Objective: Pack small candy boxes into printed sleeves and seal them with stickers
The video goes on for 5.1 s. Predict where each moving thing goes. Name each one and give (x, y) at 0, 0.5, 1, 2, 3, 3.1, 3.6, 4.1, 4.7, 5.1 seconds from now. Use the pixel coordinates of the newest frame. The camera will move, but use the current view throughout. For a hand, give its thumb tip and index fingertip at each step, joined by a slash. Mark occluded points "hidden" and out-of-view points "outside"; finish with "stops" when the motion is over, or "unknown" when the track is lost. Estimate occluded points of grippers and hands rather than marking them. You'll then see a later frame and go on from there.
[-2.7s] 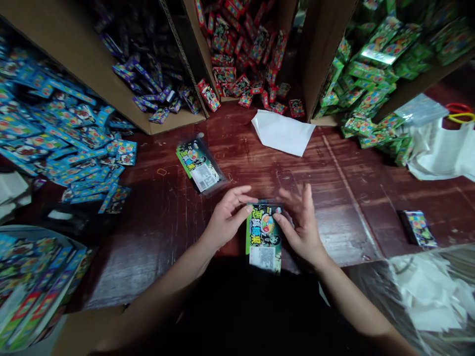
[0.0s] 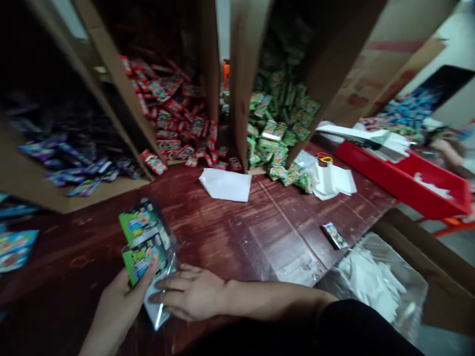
green and black printed sleeve: (152, 280) (172, 325) (181, 301) (179, 264) stops
blue candy box: hidden hidden hidden hidden (217, 223) (223, 233) (239, 249) (244, 250) (237, 255) (231, 258)
purple candy box: hidden hidden hidden hidden (248, 232) (250, 231) (262, 219) (264, 227) (248, 240) (248, 240)
purple candy box: (335, 236) (335, 236) (335, 236) (335, 236) (335, 236) (335, 236) (335, 236) (335, 236) (291, 216) (296, 213)
left hand: (157, 264)/(149, 265) (187, 292)/(193, 275) (166, 289)/(169, 274) outside (221, 234)/(224, 205) (228, 238)/(231, 210) (244, 250)/(246, 224) (262, 248)/(269, 231) (253, 249)/(253, 228) (218, 174)/(222, 171)
right hand: (162, 313)/(153, 298) (185, 283)/(192, 270) (176, 278)/(181, 266) (113, 183)/(103, 174) (256, 249)/(249, 210) (255, 245)/(250, 210) (264, 217)/(259, 218) (283, 210)/(283, 212) (288, 220)/(282, 199) (282, 177)/(279, 175)

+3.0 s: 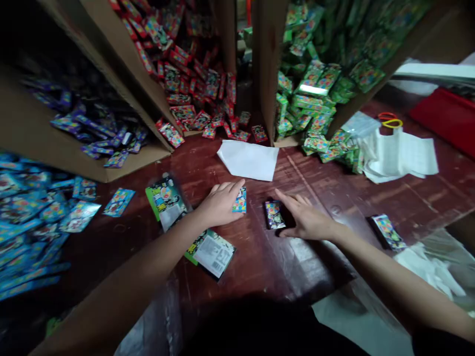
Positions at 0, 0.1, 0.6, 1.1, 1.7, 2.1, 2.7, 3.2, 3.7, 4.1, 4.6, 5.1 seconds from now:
green and black printed sleeve: (206, 248) (206, 248) (206, 248) (206, 248) (206, 248) (206, 248) (206, 248) (206, 248) (206, 248) (206, 248) (208, 264) (211, 268)
blue candy box: (239, 200) (246, 210) (263, 229) (268, 230) (260, 234) (254, 236) (254, 236) (254, 236) (254, 236) (254, 236) (254, 236) (255, 222)
purple candy box: (274, 215) (276, 214) (292, 201) (294, 210) (273, 223) (273, 223) (273, 223) (273, 223) (273, 223) (273, 223) (267, 227) (267, 225)
purple candy box: (388, 232) (388, 232) (388, 232) (388, 232) (331, 201) (341, 198) stops
red candy box: hidden hidden hidden hidden hidden hidden (270, 136) (293, 213) (300, 183) (303, 213) hidden hidden
green candy box: hidden hidden hidden hidden hidden hidden (322, 207) (321, 217) (323, 220) (327, 215) (300, 216) (300, 216)
left hand: (243, 214)/(247, 183) (251, 219)/(254, 189) (268, 234)/(272, 207) (289, 234)/(300, 216) (279, 234)/(280, 212) (239, 145)/(244, 140) (274, 143)/(272, 133) (301, 229)/(296, 197) (304, 185)/(291, 179) (291, 214)/(283, 193) (212, 285)/(223, 245) (231, 279)/(216, 245)
right hand: (283, 235)/(277, 191) (281, 230)/(278, 191) (296, 201)/(289, 200) (323, 195)/(321, 195) (326, 205)/(321, 178) (324, 149)/(320, 146) (322, 230)/(322, 200) (312, 234)/(304, 203) (311, 235)/(312, 207) (310, 235)/(316, 190) (270, 257)/(251, 210) (257, 241)/(251, 209)

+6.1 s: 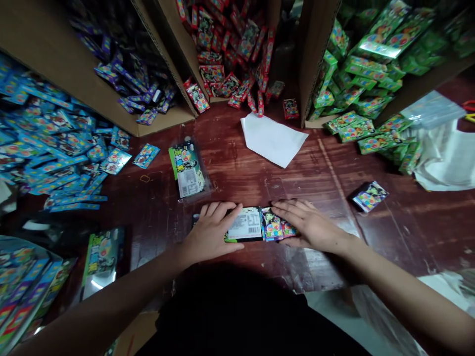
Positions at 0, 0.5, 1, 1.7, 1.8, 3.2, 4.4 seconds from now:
green and black printed sleeve: (227, 225) (231, 224) (233, 222) (235, 221) (236, 220) (248, 237) (233, 245)
red candy box: (288, 228) (280, 225) (279, 221) (272, 222) (272, 222) hidden hidden
green candy box: (308, 218) (303, 223) (299, 228) (287, 224) (285, 224) (249, 194) hidden
left hand: (240, 245)/(242, 208) (242, 243)/(248, 207) (246, 242)/(250, 206) (249, 241)/(253, 206) (249, 242)/(254, 206) (246, 217)/(248, 209) (219, 208)/(220, 206)
right hand: (285, 242)/(274, 210) (274, 240)/(265, 208) (290, 244)/(280, 209) (285, 252)/(282, 201) (289, 244)/(283, 206) (265, 196)/(257, 189) (244, 216)/(241, 210)

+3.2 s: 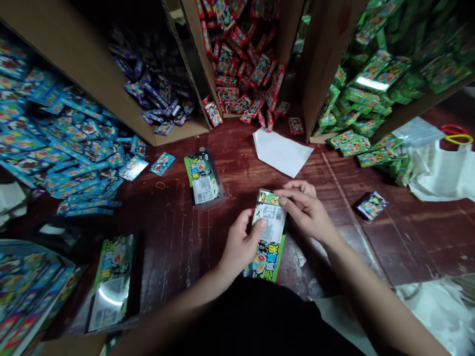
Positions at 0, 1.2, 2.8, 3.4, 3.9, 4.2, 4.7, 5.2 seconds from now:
green and black printed sleeve: (266, 240) (250, 251) (249, 229) (251, 243) stops
white sticker sheet: hidden hidden (448, 167) (352, 161) (310, 195) (301, 184) (290, 178) (290, 189)
left hand: (264, 221)/(264, 214) (237, 212)/(237, 211) (249, 208)/(251, 201) (325, 199)/(326, 164) (309, 191)/(310, 184) (294, 175)/(293, 167) (286, 161)/(283, 157) (286, 172)/(287, 153)
right hand: (282, 201)/(274, 195) (261, 221)/(257, 215) (429, 166)/(424, 172) (372, 175)/(369, 181) (323, 196)/(332, 170) (322, 181)/(323, 178) (316, 168)/(315, 167) (299, 184)/(303, 168)

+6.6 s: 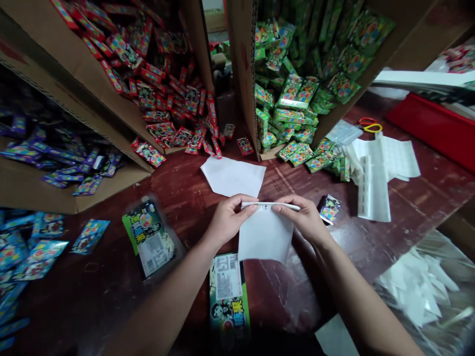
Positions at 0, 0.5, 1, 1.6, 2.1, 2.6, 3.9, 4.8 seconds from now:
white sticker sheet: (266, 231) (281, 242) (281, 238) (279, 241) (281, 244) (282, 239) (280, 246) (280, 253)
left hand: (258, 208)/(257, 203) (262, 207)/(258, 213) (261, 204)/(261, 208) (288, 236)/(291, 218) (287, 237)/(287, 223) (286, 233)/(287, 221) (287, 239)/(291, 224) (280, 246)/(290, 236)
right hand: (275, 209)/(276, 207) (302, 209)/(300, 212) (304, 209)/(302, 213) (297, 215)/(300, 207) (290, 217)/(292, 214) (291, 210)/(291, 213) (293, 212)/(295, 203) (297, 224)/(294, 220)

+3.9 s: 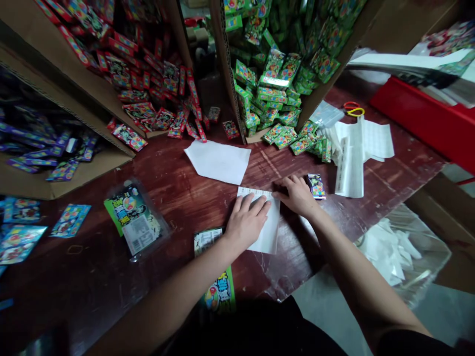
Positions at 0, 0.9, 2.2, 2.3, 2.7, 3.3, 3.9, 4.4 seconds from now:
green and black printed sleeve: (215, 270) (215, 270) (217, 286) (216, 289) (212, 297) (212, 299) (203, 264) (225, 284)
white sticker sheet: (258, 220) (258, 226) (219, 275) stops
left hand: (268, 216)/(272, 203) (261, 223)/(271, 213) (198, 248)/(200, 241) (195, 255)/(193, 251) (193, 269)/(195, 261) (190, 280)/(183, 266) (181, 311)/(174, 286) (208, 324)/(197, 272)
right hand: (275, 192)/(278, 184) (278, 202)/(275, 199) (212, 249)/(208, 192) (206, 254)/(202, 192) (192, 278)/(177, 217) (202, 264)/(170, 258) (211, 251)/(241, 199) (207, 273)/(179, 289)

